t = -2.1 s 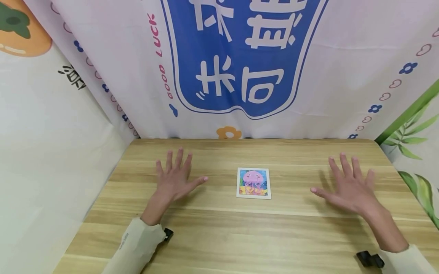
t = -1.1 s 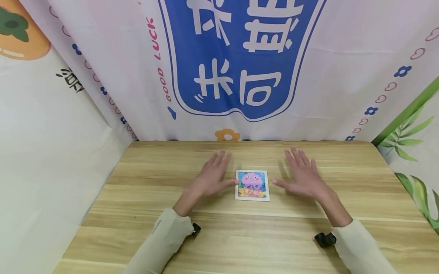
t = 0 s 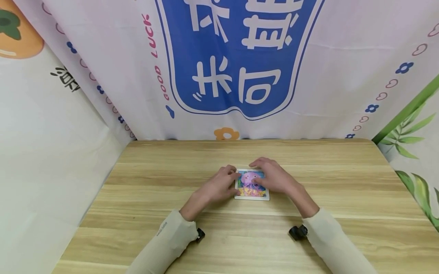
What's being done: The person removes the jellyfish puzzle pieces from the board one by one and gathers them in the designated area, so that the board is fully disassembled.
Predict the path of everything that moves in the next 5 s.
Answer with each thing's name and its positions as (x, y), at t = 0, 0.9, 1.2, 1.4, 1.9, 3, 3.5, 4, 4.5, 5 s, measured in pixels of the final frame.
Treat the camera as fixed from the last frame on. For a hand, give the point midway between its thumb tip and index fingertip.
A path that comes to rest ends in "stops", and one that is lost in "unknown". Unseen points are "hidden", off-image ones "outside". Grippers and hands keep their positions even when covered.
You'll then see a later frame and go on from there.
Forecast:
light blue and pink corner puzzle piece: (243, 176) (242, 175) (243, 176) (243, 175) (244, 171) (243, 173) (243, 174) (243, 174) (254, 172) (271, 175)
right hand: (245, 173) (238, 178) (238, 179) (238, 178) (239, 173) (238, 174) (238, 175) (239, 171) (250, 169) (266, 172)

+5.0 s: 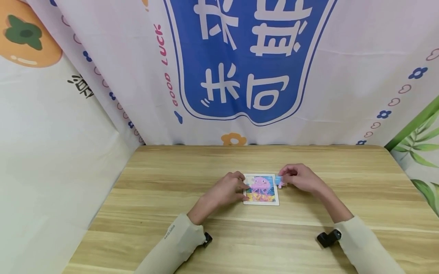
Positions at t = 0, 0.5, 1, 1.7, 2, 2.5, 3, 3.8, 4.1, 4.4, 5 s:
light blue and pink corner puzzle piece: (279, 180) (288, 181) (287, 178) stops
right hand: (274, 177) (282, 179) (281, 175) (281, 172) (280, 172) (280, 172) (277, 170) (257, 177) (256, 179) stops

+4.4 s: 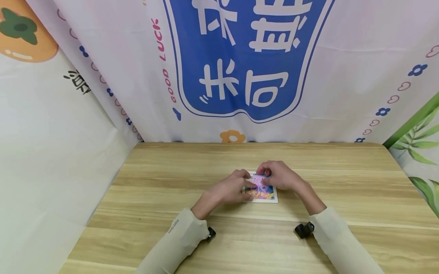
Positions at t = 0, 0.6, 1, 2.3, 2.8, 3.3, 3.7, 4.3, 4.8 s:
pink jellyfish face puzzle piece: (259, 179) (258, 179) (259, 179) (267, 177) (281, 175) (294, 175) (298, 175) stops
right hand: (254, 178) (253, 177) (253, 178) (263, 172) (277, 171) (289, 172) stops

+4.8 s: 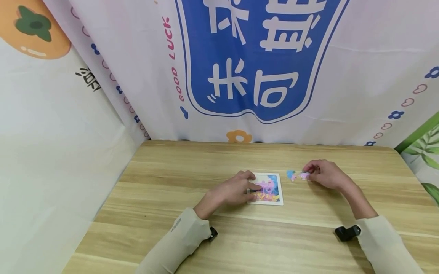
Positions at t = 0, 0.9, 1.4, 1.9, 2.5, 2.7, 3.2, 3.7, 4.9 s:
left hand: (253, 192) (254, 193) (259, 191) stops
right hand: (299, 175) (294, 173) (275, 175) (269, 181) (267, 181) (267, 180) (267, 179) (267, 179) (271, 172)

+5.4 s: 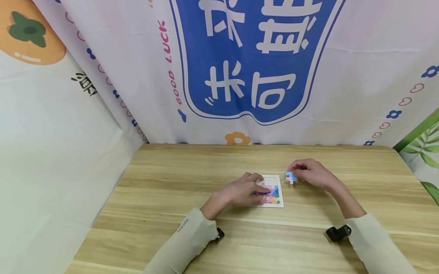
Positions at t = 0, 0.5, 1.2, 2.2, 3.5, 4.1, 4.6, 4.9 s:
blue corner puzzle piece with pink edge: (291, 177) (309, 176) (321, 178) (319, 177) hidden (320, 178) stops
right hand: (283, 172) (302, 171) (313, 173) (313, 177) (293, 171) (263, 180) (251, 189) (252, 191)

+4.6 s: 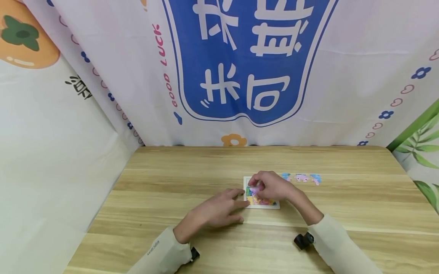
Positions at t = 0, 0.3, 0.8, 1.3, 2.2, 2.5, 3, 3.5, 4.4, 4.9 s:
green, blue and purple edge puzzle piece: (250, 192) (251, 192) (251, 193) (251, 192) (251, 193) (251, 193) (250, 193) (251, 192) (260, 190) (278, 187)
right hand: (248, 190) (249, 193) (249, 192) (250, 192) (248, 192) (248, 193) (246, 192) (246, 190) (255, 186) (271, 183)

